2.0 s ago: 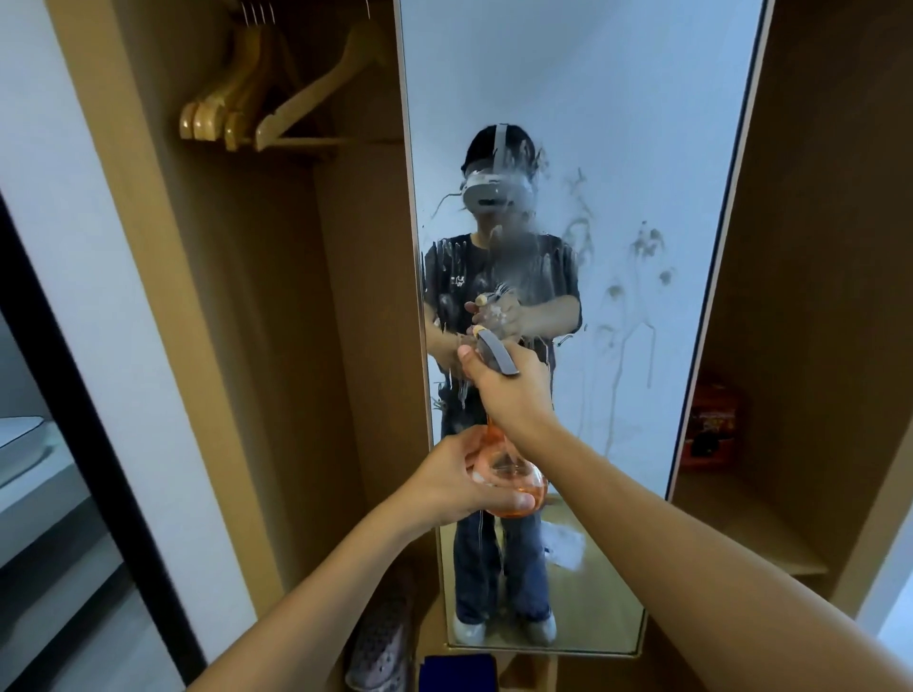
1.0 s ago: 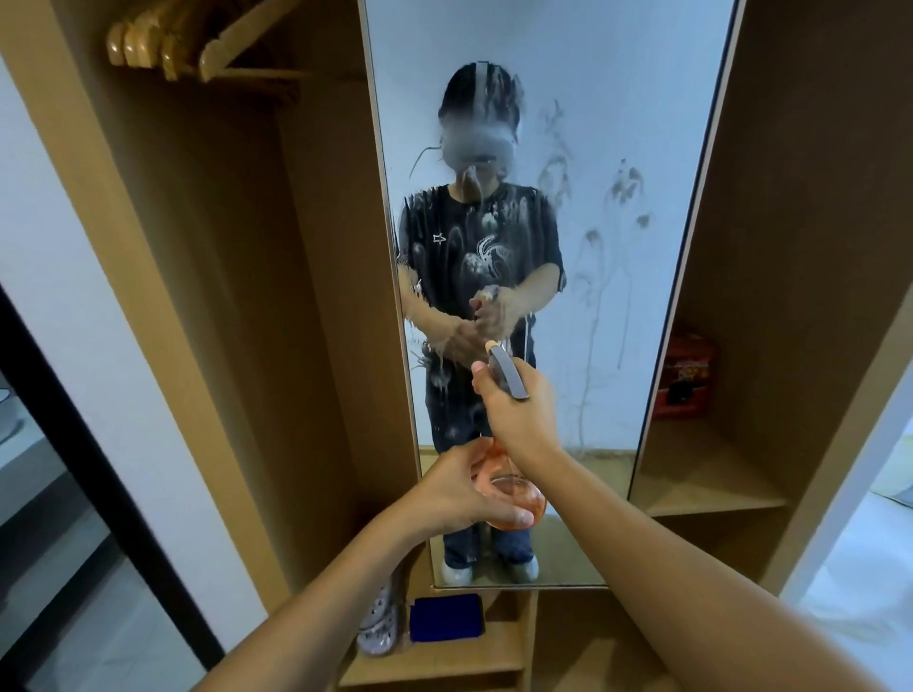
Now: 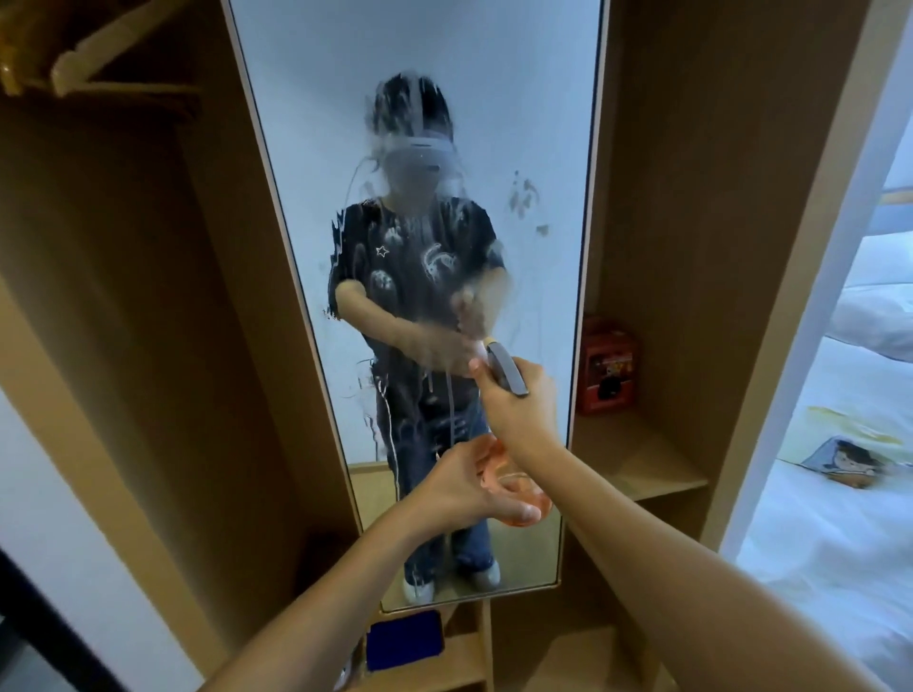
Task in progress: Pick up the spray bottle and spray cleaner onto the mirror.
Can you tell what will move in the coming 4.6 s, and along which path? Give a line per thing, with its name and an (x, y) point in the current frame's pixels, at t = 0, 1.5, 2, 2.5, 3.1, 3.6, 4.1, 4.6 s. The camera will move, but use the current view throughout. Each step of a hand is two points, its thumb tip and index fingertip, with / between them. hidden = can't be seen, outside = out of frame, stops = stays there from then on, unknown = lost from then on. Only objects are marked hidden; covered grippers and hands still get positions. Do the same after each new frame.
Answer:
orange spray bottle: (511, 475) (591, 506) (563, 533) (517, 537) (464, 547) (415, 551) (397, 564) (391, 617)
left hand: (538, 511)/(524, 448) (623, 553)/(605, 488) (600, 576)/(575, 512) (551, 581)/(532, 513) (494, 586)/(482, 524) (440, 587)/(433, 527) (425, 598)/(418, 540) (409, 660)/(409, 598)
right hand: (478, 357)/(483, 387) (564, 392)/(565, 411) (526, 424)/(534, 446) (479, 426)/(489, 455) (432, 436)/(436, 463) (381, 444)/(385, 463) (359, 458)/(367, 477) (362, 509)/(369, 527)

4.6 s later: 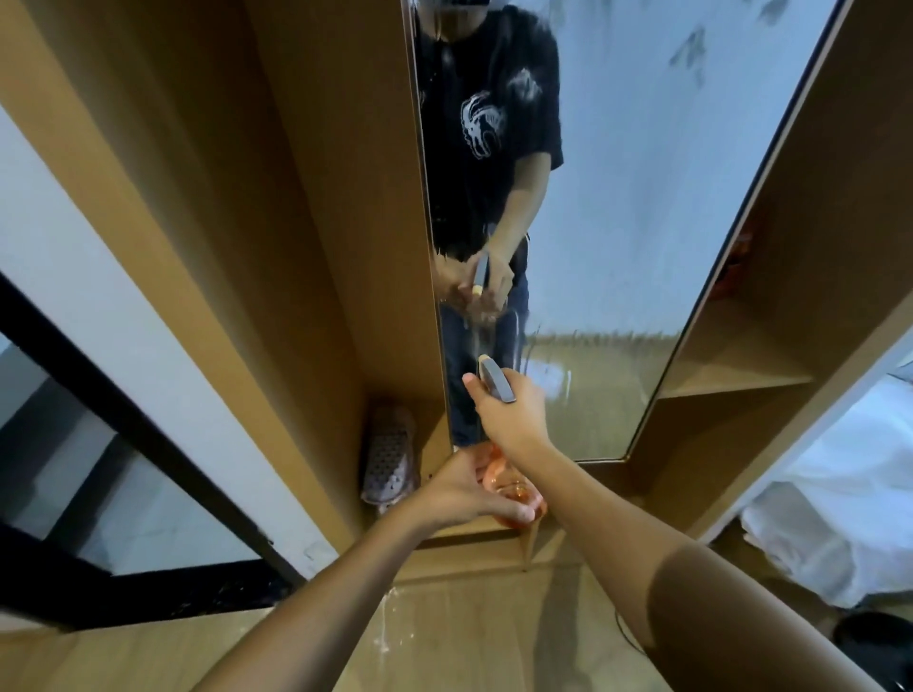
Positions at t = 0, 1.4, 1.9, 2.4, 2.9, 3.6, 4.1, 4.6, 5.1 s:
orange spray bottle: (506, 475) (617, 467) (674, 463) (706, 475) (680, 512) (643, 517) (599, 520) (557, 521) (506, 520)
left hand: (526, 514)/(523, 460) (659, 512)/(625, 449) (709, 504)/(681, 448) (748, 516)/(712, 461) (713, 545)/(688, 501) (675, 545)/(648, 497) (631, 546)/(609, 497) (588, 550)/(572, 506) (531, 551)/(522, 509)
right hand: (470, 371)/(480, 390) (601, 366)/(597, 377) (658, 362)/(659, 379) (678, 375)/(677, 388) (653, 423)/(652, 431) (604, 432)/(605, 438) (561, 434)/(567, 444) (530, 436)/(535, 450) (482, 438)/(488, 453)

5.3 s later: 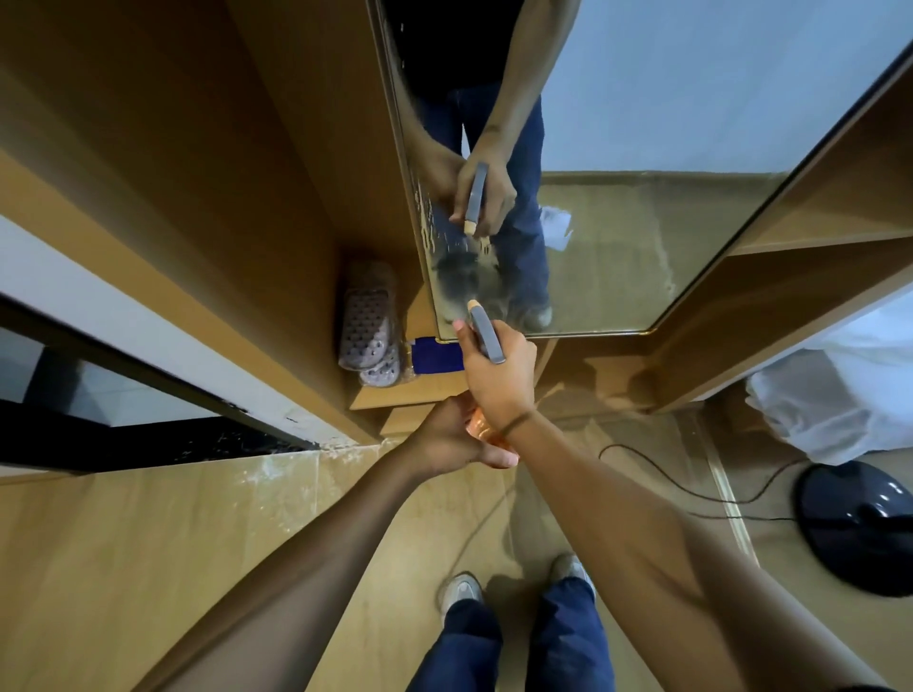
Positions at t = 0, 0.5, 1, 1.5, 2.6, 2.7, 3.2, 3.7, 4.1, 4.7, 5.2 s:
orange spray bottle: (482, 424) (471, 449) (489, 457) (523, 447) (632, 439) (638, 437) (681, 422) (846, 356) outside outside outside
left hand: (509, 464)/(506, 420) (492, 481)/(490, 440) (507, 489)/(510, 450) (548, 483)/(549, 446) (651, 475)/(648, 437) (657, 474)/(656, 437) (715, 467)/(688, 412) (849, 432)/(794, 336) outside outside outside/(900, 170)
right hand: (460, 321)/(467, 344) (453, 363)/(459, 373) (481, 371)/(483, 381) (524, 358)/(524, 378) (632, 354)/(633, 369) (639, 350)/(641, 368) (666, 342)/(659, 353) (868, 255)/(815, 257) outside outside outside

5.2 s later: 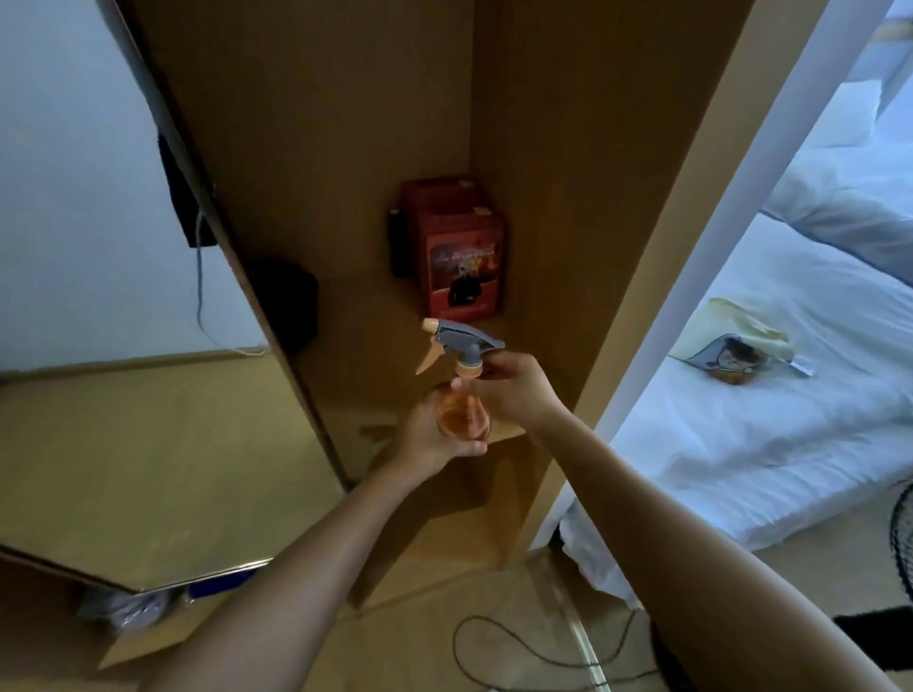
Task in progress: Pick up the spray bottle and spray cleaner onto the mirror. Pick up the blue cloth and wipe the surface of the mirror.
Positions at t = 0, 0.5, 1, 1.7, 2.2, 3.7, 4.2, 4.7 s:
orange spray bottle: (462, 397) (455, 383) (453, 393) (441, 389) stops
blue cloth: (220, 584) (220, 584) (220, 584) (220, 584) (220, 584) (220, 584) (228, 570) (232, 569)
left hand: (487, 449)/(465, 404) (486, 430)/(457, 393) (495, 426)/(448, 395) (381, 642)/(337, 579) outside (156, 661)/(152, 631) (210, 584)/(196, 565) (216, 579)/(191, 556)
right hand: (451, 379)/(461, 370) (446, 376)/(453, 361) (440, 385)/(446, 365) (388, 579)/(388, 541) outside (216, 626)/(216, 617) (250, 564)/(266, 549) (248, 566)/(269, 552)

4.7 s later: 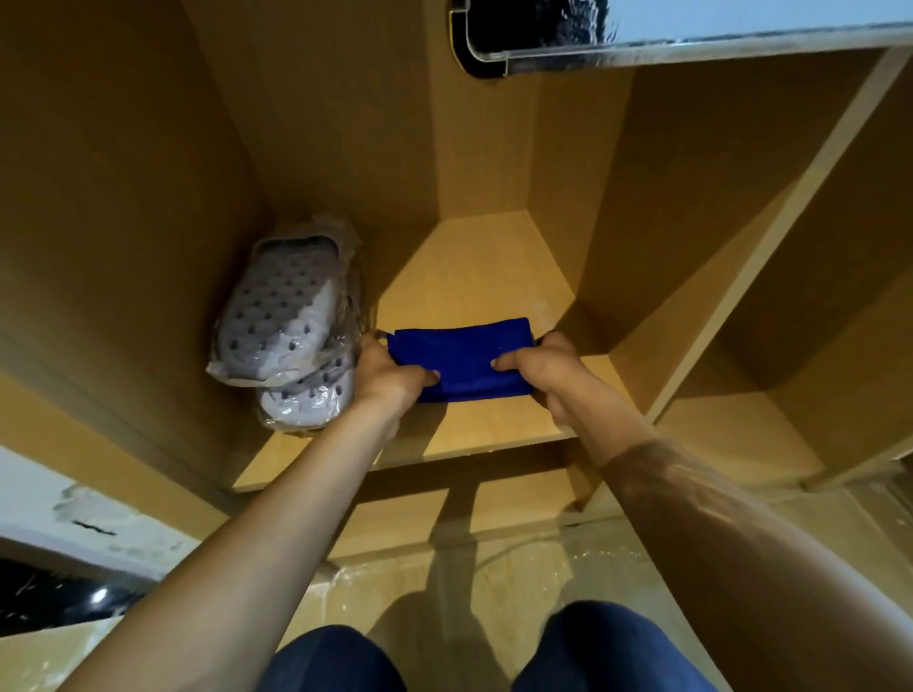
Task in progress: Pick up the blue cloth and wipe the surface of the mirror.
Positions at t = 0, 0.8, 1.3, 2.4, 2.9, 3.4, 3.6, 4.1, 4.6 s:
blue cloth: (461, 361) (548, 368) hidden hidden hidden hidden hidden hidden hidden
left hand: (436, 368)/(387, 329) (466, 354)/(418, 366) unknown
right hand: (491, 358)/(522, 344) (667, 347)/(668, 306) unknown

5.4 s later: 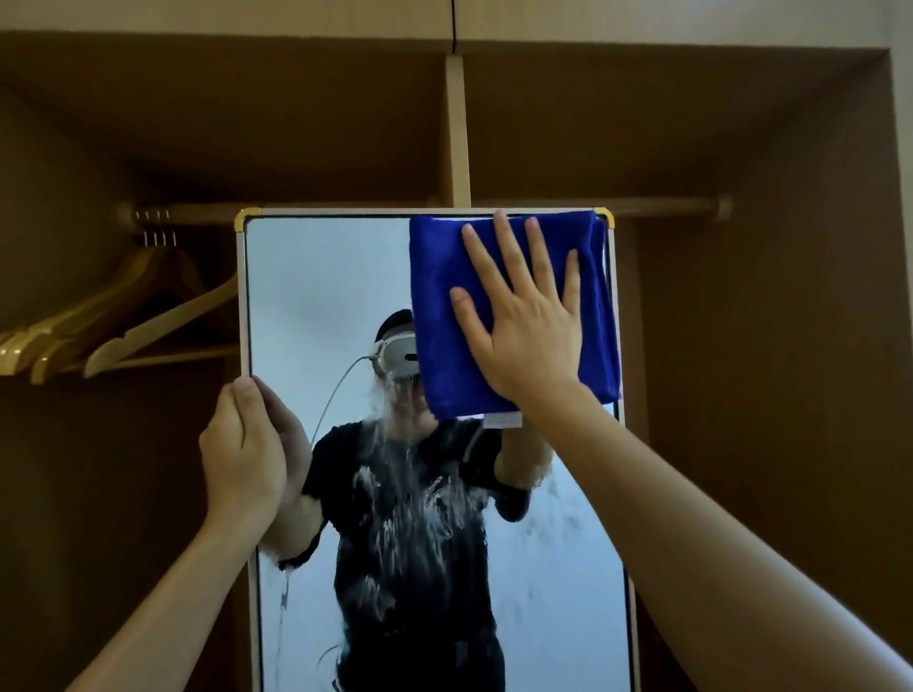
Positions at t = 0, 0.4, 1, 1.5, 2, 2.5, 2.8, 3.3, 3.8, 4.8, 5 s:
blue cloth: (514, 314) (511, 387) (488, 351) (379, 313) (380, 391) (344, 407) (361, 400) (348, 448) (424, 440) (540, 529) (454, 538)
left hand: (243, 381)/(279, 396) (247, 385)/(276, 400) (244, 398)/(275, 399) (240, 400)/(280, 419) (235, 394)/(283, 415) (220, 396)/(275, 384) (229, 397)/(290, 393) (208, 397)/(280, 408) (247, 412)/(276, 405) (249, 528)/(284, 535) (248, 532)/(282, 541)
right hand: (459, 290)/(475, 228) (459, 359)/(484, 299) (436, 326)/(459, 265) (317, 289)/(340, 226) (320, 365)/(344, 300) (284, 390)/(304, 321) (305, 376)/(324, 310) (293, 429)/(313, 362) (373, 420)/(386, 358) (490, 500)/(515, 440) (402, 513)/(418, 449)

